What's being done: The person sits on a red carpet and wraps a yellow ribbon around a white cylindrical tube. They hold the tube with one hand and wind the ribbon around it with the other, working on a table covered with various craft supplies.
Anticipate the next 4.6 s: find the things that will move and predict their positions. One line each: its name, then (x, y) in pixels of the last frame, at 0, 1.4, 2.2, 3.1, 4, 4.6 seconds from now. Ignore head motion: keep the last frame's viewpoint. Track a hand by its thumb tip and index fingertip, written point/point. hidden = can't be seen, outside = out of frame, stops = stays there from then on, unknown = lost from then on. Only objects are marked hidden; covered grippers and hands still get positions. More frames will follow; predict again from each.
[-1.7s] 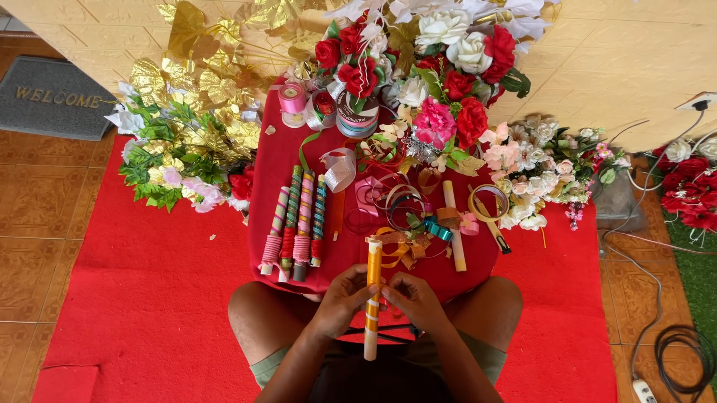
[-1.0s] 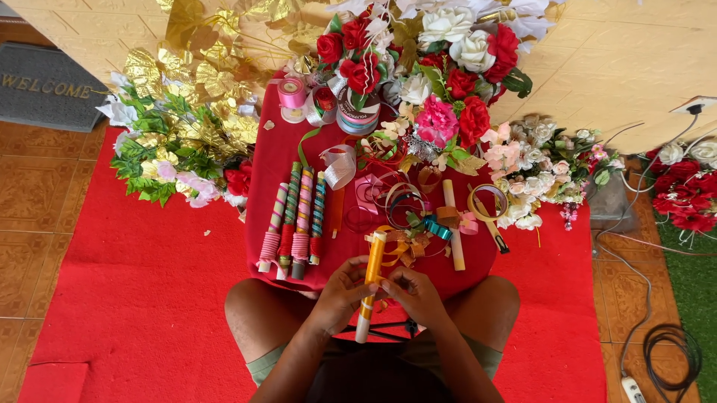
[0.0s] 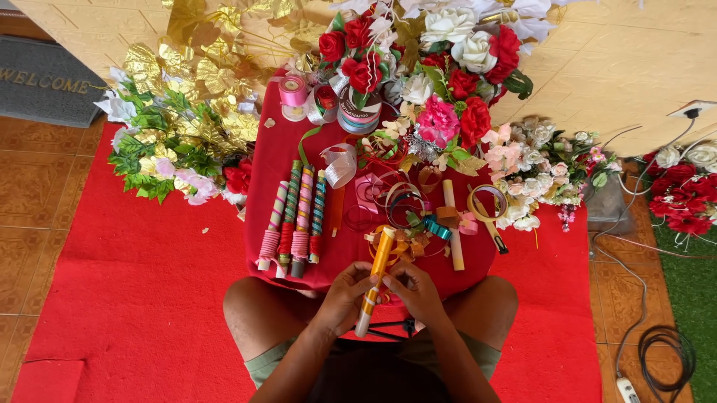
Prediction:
left hand: (377, 277)/(375, 271) (379, 285)/(376, 276) (376, 281)/(379, 274) (386, 283)/(389, 275) (380, 282)/(386, 278) (380, 283)/(384, 280)

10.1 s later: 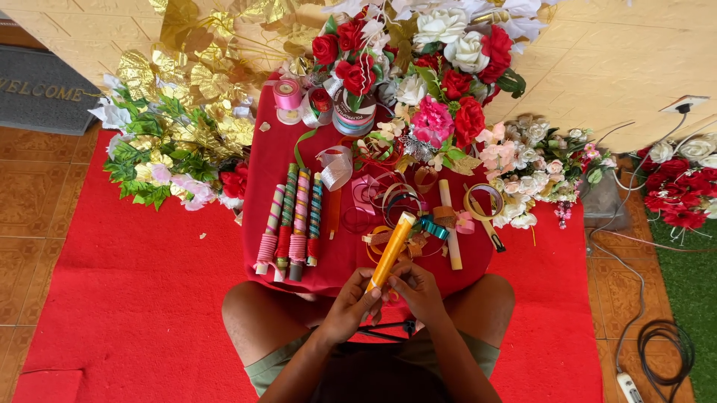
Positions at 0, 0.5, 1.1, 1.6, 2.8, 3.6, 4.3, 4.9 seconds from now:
white tube wrapped in yellow ribbon: (384, 265) (386, 264) (387, 269) (383, 272) (374, 285) (372, 283) (367, 274) (365, 271)
left hand: (378, 290)/(384, 280) (378, 288)/(385, 282) (378, 291)/(386, 285) (378, 279)/(377, 261) (372, 280)/(383, 275) (367, 279)/(379, 268) (360, 276)/(364, 261) (366, 276)/(367, 253)

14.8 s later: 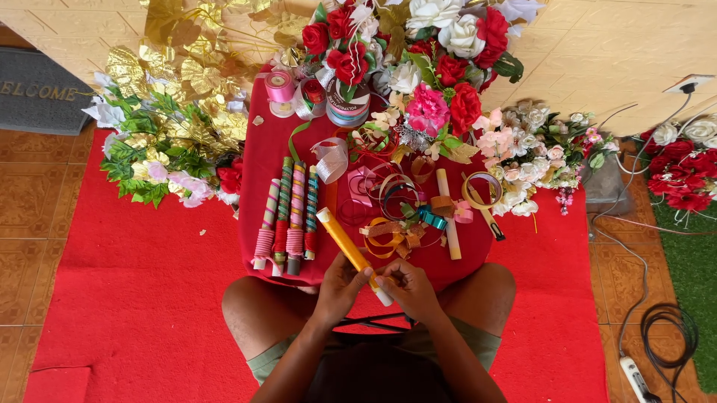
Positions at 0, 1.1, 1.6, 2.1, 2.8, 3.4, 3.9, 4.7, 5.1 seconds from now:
white tube wrapped in yellow ribbon: (355, 257) (353, 262) (353, 260) (354, 260) (357, 254) (356, 260) (361, 254) (365, 279) (364, 287)
left hand: (372, 271)/(368, 250) (365, 276)/(369, 251) (363, 275)/(364, 247) (362, 275)/(361, 239) (368, 270)/(370, 252) (362, 277)/(366, 244) (365, 272)/(367, 247) (372, 302)/(376, 277) (370, 312)/(376, 286)
right hand: (379, 282)/(385, 281) (378, 281)/(384, 284) (380, 282)/(386, 285) (376, 283)/(382, 286) (376, 284)/(383, 286) (376, 286)/(381, 289) (378, 288)/(383, 291) (377, 319)/(382, 320) (380, 327)/(382, 330)

